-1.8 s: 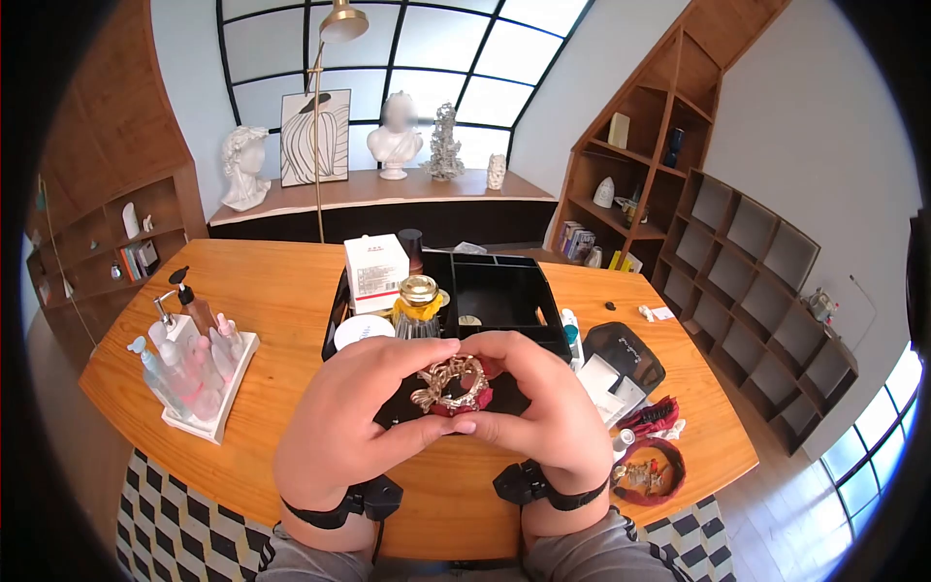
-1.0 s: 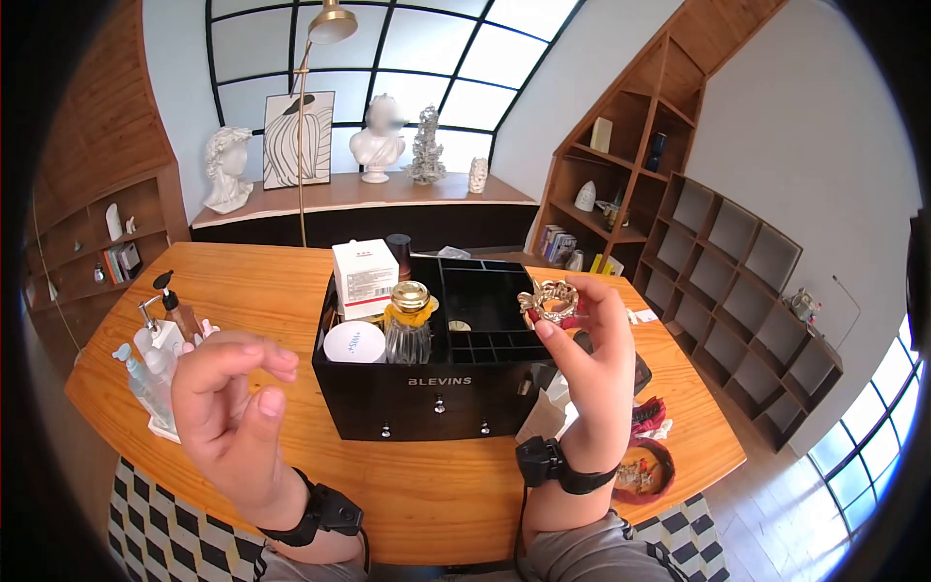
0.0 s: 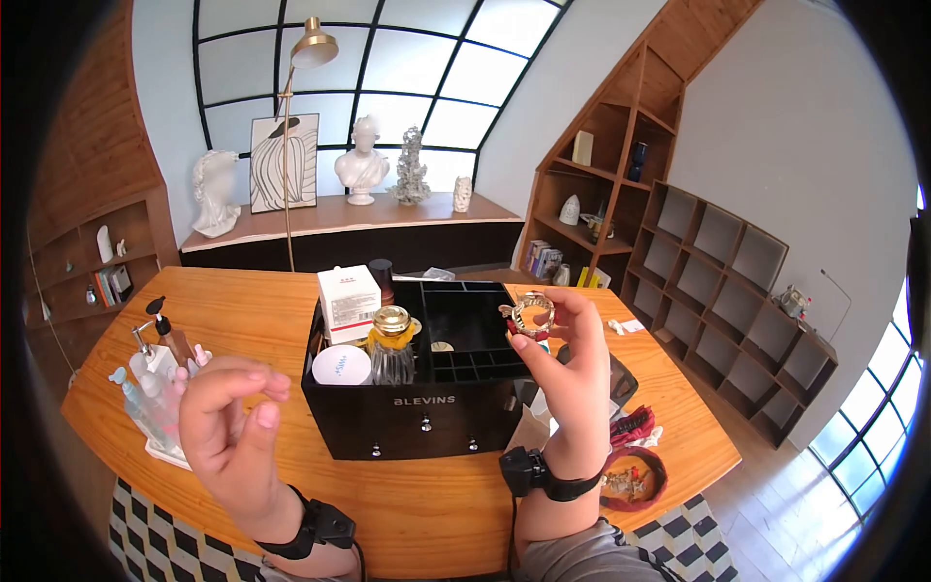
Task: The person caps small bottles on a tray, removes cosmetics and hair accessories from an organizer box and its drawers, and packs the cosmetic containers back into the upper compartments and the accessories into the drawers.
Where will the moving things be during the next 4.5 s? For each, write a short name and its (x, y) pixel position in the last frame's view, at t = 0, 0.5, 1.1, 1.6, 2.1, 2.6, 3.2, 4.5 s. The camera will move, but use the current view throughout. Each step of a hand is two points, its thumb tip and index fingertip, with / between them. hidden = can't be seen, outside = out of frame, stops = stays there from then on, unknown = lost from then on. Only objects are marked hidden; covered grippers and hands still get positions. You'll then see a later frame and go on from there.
red and gold ring hair clip: (532, 316) (505, 327) (460, 333) (314, 367) (426, 354) (396, 491) (399, 508) (399, 508)
open white printed carton: (529, 428) (529, 428) (529, 428) (529, 428) (529, 428) (529, 428) (529, 428) (541, 382)
left hand: (274, 408)/(252, 376) (206, 412)/(188, 384) (140, 411)/(135, 386) (154, 407)/(149, 382) (149, 399)/(148, 377) (189, 395)/(191, 369) (200, 384)/(203, 358) (166, 392)/(170, 371)
right hand: (516, 338)/(546, 295) (492, 353)/(515, 302) (451, 352)/(477, 331) (313, 382)/(333, 367) (422, 379)/(448, 362) (397, 503)/(405, 484) (438, 484)/(437, 460) (600, 366)/(592, 349)

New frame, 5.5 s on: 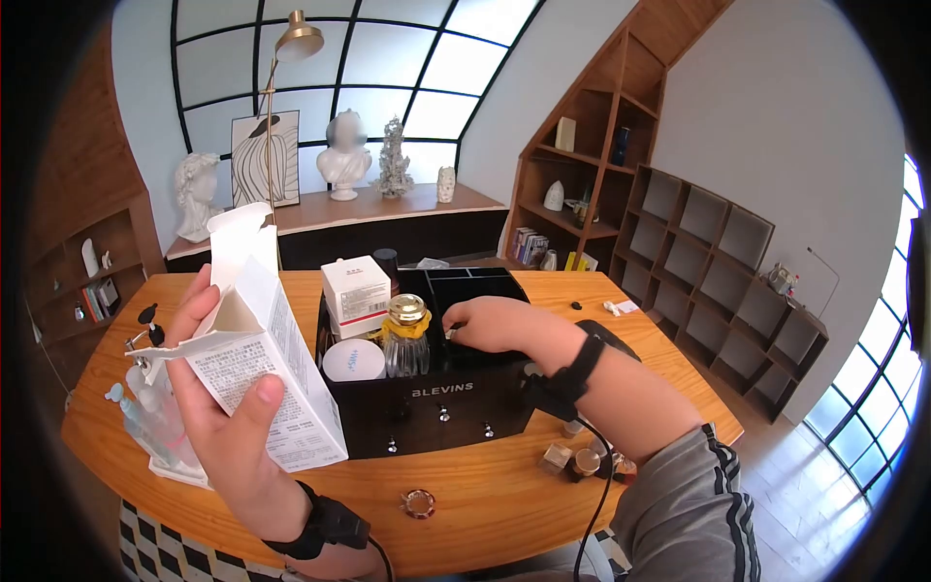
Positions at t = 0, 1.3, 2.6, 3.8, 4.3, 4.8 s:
open white printed carton: (265, 378) (263, 368) (254, 368) (263, 378) (237, 383) (237, 381)
wide white cosmetic tube: (587, 410) (587, 410) (587, 410) (589, 381) (449, 326) (436, 316)
left hand: (274, 379)/(210, 291) (261, 371)/(205, 287) (231, 371)/(184, 299) (267, 387)/(199, 287) (232, 397)/(173, 293) (223, 393)/(171, 296)
right hand: (452, 328)/(450, 327) (409, 287)/(403, 277) (538, 313)/(535, 303) (615, 375)/(615, 367) (479, 303)/(485, 292) (448, 287)/(442, 276)

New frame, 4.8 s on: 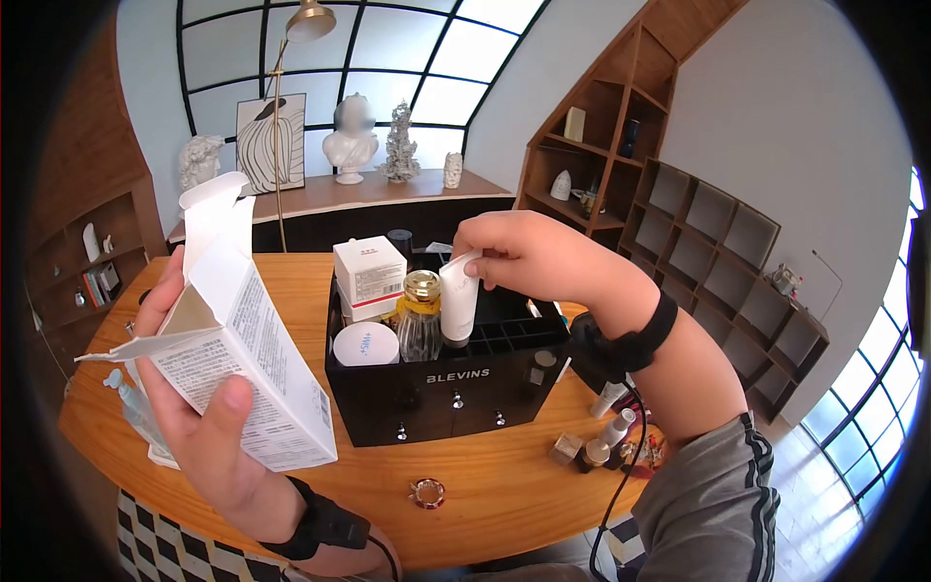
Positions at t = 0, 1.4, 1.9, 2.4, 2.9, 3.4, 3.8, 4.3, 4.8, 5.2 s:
open white printed carton: (247, 367) (256, 365) (262, 373) (272, 363) (251, 364) (229, 364) (248, 378) (267, 371) (249, 369) (235, 367)
wide white cosmetic tube: (458, 300) (453, 320) stops
slim white tube with grey print: (608, 397) (608, 397) (612, 388) (499, 269) (464, 266) (473, 263) stops
small white bottle with silver cap: (617, 428) (617, 428) (617, 428) (617, 428) (617, 428) (617, 428) (614, 430) (568, 277) (491, 289) (500, 286)
left hand: (235, 381)/(176, 273) (231, 374)/(180, 278) (238, 388)/(175, 275) (246, 372)/(186, 267) (223, 367)/(174, 278) (181, 378)/(151, 314) (205, 399)/(161, 307) (240, 381)/(183, 276) unknown
right hand: (473, 270)/(466, 258) (602, 324)/(595, 314) (628, 372)/(630, 367) (520, 248)/(511, 243) (483, 241)/(471, 238) (597, 367)/(591, 345) (623, 420)/(622, 412) (582, 269)/(583, 254) (495, 269)/(488, 260) (536, 278)/(534, 264)

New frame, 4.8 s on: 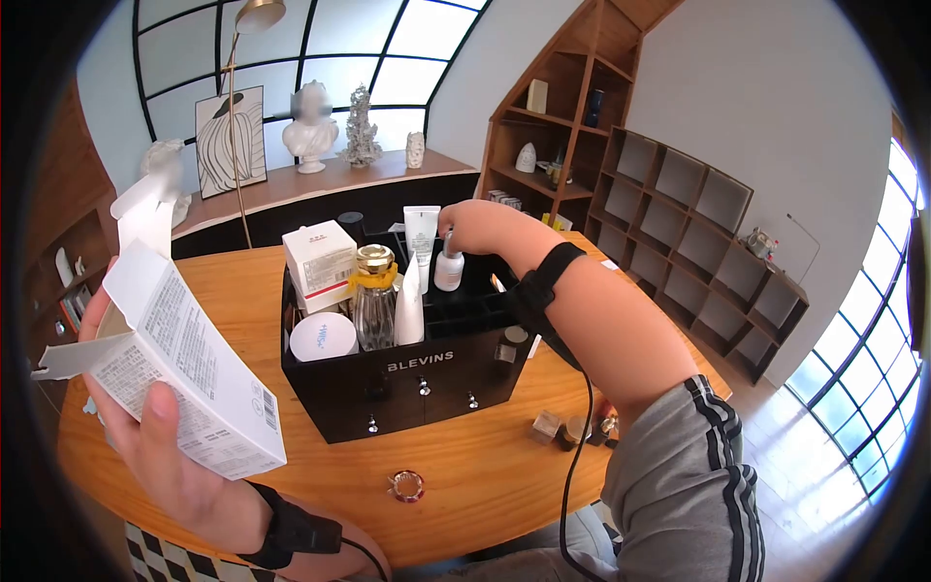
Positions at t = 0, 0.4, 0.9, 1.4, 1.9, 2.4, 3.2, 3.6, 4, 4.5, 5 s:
small square beige bottle: (545, 428) (545, 428) (519, 376) (474, 291) (429, 290) (430, 292) (430, 292) hidden hidden hidden hidden
round amber jar with gold lid: (573, 434) (573, 434) (573, 434) (573, 434) (573, 434) (573, 434) (556, 373) (434, 272) stops
right hand: (453, 245)/(446, 236) (495, 252)/(493, 236) (548, 445)/(539, 427) (497, 307)/(491, 272) (436, 294)/(435, 285) (572, 423)/(566, 401) (560, 382)/(553, 357) (437, 270)/(434, 254) (434, 274)/(432, 244) (610, 422)/(604, 407) (595, 420)/(595, 412)

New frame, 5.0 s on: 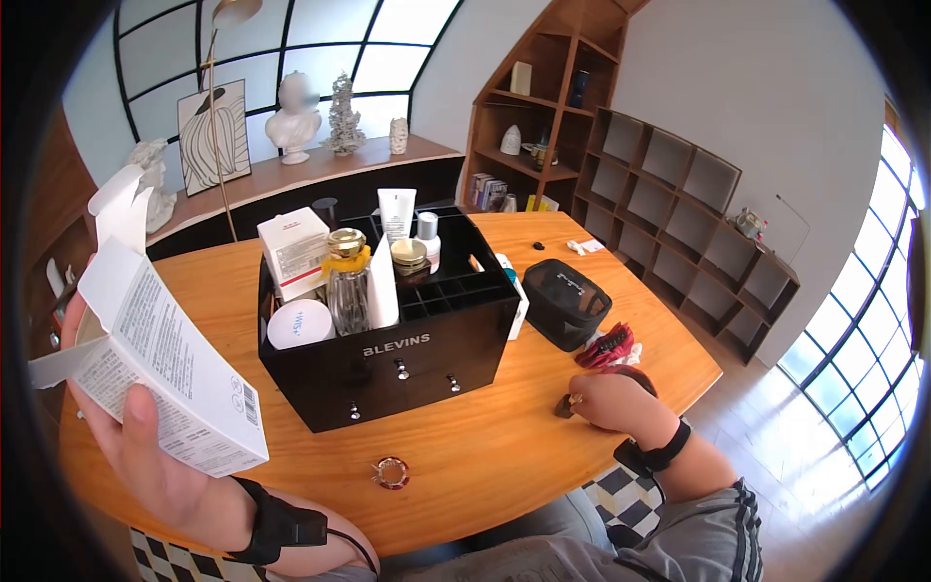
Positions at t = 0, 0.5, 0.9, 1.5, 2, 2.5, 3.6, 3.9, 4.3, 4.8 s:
open white printed carton: (169, 372) (171, 369) (172, 363) (280, 388) (310, 392) (487, 195) (448, 215) (453, 218) (462, 223) (465, 234)
small dark dropper bottle: (567, 404) (457, 241) (438, 261) stops
left hand: (117, 399)/(86, 309) (135, 381)/(94, 293) (136, 375)/(101, 290) (307, 491)/(199, 303) (253, 447)/(220, 273) (392, 391)/(272, 231) (386, 396)/(301, 249) (396, 394)/(304, 251) (386, 395)/(316, 256) (309, 399)/(237, 304)
right hand: (580, 401)/(580, 393) (471, 250)/(478, 231) (441, 272)/(441, 258) (397, 486)/(359, 325) (399, 456)/(392, 308) (466, 223)/(506, 193) (440, 239)/(480, 197) (445, 246)/(487, 183) (459, 238)/(481, 208) (497, 244)/(504, 208)

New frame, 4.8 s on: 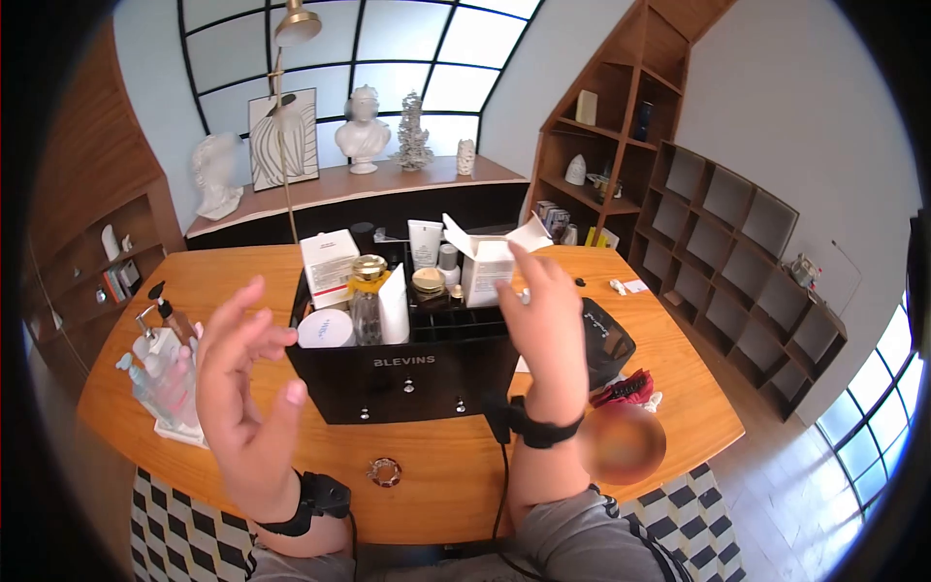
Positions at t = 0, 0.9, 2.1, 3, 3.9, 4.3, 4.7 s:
red and gold ring hair clip: (384, 471) (384, 471) (384, 471) (439, 398) (445, 419) (443, 417) hidden
small black drawer with crystal knob: (461, 407) (454, 406) (467, 444) stops
left hand: (296, 386)/(257, 312) (313, 354)/(322, 351) stops
right hand: (505, 283)/(516, 250) (452, 407)/(456, 407) (417, 510)/(388, 478) (441, 415)/(453, 412) (447, 414)/(462, 421) (447, 413)/(460, 418) (451, 405)/(459, 407)

